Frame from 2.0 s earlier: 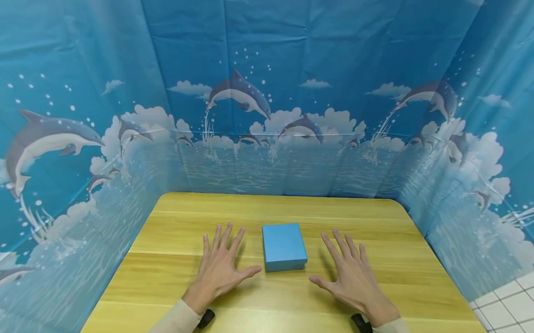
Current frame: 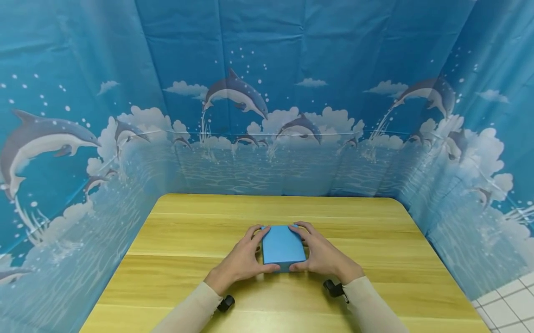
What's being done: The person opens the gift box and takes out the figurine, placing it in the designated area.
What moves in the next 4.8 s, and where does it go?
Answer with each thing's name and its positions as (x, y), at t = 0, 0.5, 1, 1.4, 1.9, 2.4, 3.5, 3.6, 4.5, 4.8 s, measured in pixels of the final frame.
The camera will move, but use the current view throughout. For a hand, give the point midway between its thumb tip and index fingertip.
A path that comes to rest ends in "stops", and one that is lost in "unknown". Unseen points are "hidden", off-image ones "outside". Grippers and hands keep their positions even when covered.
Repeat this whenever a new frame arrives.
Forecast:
blue box lid: (283, 245) (283, 247) (282, 251) (280, 254) (280, 259) (280, 260) (282, 264) (282, 264) (282, 261) (280, 257)
blue gift box base: (284, 259) (283, 261) (282, 265) (281, 268) (280, 274) (280, 275) (281, 278) (281, 278) (281, 273) (281, 273)
left hand: (283, 245) (282, 247) (281, 250) (280, 253) (280, 258) (279, 259) (279, 263) (279, 263) (279, 261) (278, 257)
right hand: (296, 245) (297, 248) (295, 251) (294, 255) (294, 261) (294, 262) (299, 263) (300, 263) (302, 260) (301, 254)

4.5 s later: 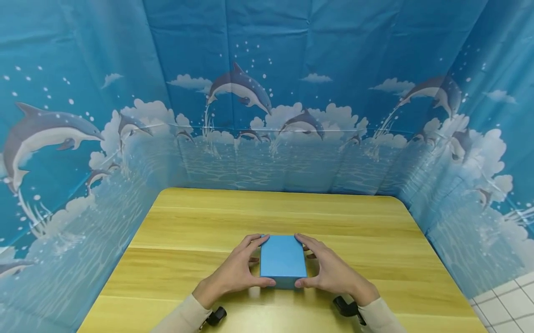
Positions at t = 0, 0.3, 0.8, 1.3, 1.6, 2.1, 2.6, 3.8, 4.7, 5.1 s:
blue box lid: (283, 257) (281, 253) (275, 243) (262, 232) (252, 229) (239, 225) (226, 217) (227, 228) stops
left hand: (280, 257) (279, 253) (272, 241) (255, 224) (245, 220) (233, 218) (221, 217) (222, 234) (252, 243) (272, 252)
right hand: (303, 256) (302, 251) (295, 233) (284, 224) (278, 221) (264, 219) (250, 222) (247, 238) (267, 235) (284, 242)

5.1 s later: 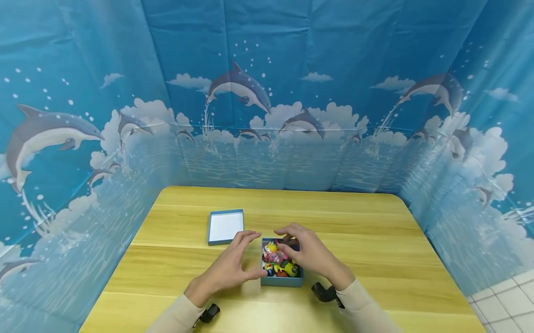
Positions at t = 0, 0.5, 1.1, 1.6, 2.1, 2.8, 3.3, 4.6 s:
small pink figurine: (274, 257) (274, 257) (275, 257) (273, 258) (274, 257) (275, 254) (275, 250) (286, 235)
right hand: (283, 240) (286, 253) (282, 257) (281, 259) (282, 259) (282, 257) (279, 250) (291, 237)

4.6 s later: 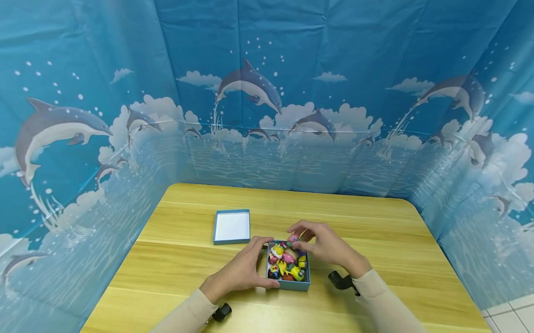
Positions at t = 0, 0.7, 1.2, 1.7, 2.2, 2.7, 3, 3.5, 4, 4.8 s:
small pink figurine: (294, 238) (306, 232) (313, 232) (315, 238) (315, 240) stops
right hand: (298, 240) (310, 232) (317, 234) (320, 239) (320, 242) (320, 242) (320, 242) (321, 242) (321, 236) (314, 240)

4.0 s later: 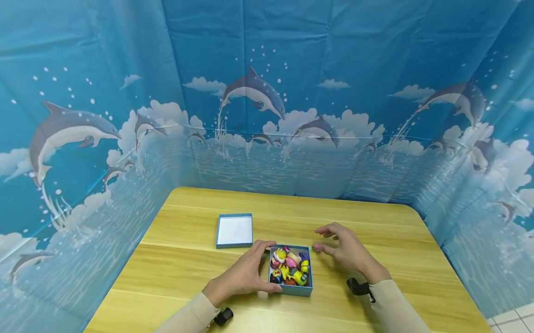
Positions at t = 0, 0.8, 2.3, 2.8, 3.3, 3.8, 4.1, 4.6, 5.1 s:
yellow and purple figurine: (305, 263) (305, 263) (305, 263) (305, 263) (304, 263) (304, 262) (304, 261) (305, 255) (305, 250)
right hand: (323, 240) (317, 244) (307, 264) (307, 265) (307, 265) (307, 265) (307, 263) (308, 258) (310, 254)

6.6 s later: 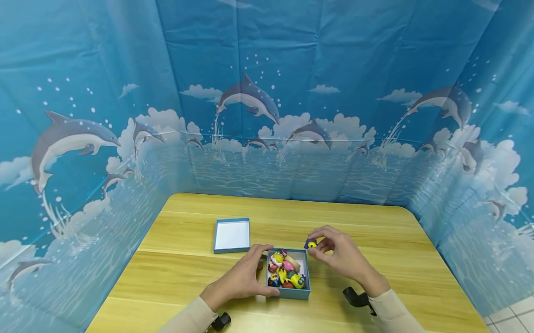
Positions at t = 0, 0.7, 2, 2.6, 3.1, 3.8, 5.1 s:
yellow and purple figurine: (311, 244) (315, 241) (326, 238) (329, 242) (330, 245) (331, 248) (332, 250)
right hand: (316, 246) (320, 242) (333, 240) (336, 244) (337, 246) (337, 249) (338, 251)

